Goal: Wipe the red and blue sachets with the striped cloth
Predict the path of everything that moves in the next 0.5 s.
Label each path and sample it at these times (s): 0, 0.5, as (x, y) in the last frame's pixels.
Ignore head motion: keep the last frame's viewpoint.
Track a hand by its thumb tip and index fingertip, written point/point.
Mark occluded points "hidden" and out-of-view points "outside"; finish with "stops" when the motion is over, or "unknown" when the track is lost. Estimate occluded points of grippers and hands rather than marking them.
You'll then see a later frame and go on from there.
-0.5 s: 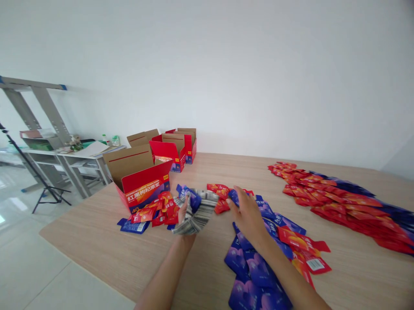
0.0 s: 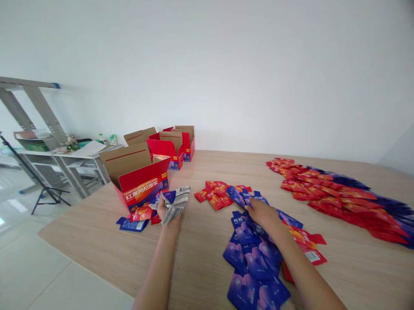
striped cloth: (177, 205) (186, 206)
left hand: (163, 195)/(165, 188) (168, 192)/(176, 185)
right hand: (248, 206)/(249, 203) (250, 218)/(251, 213)

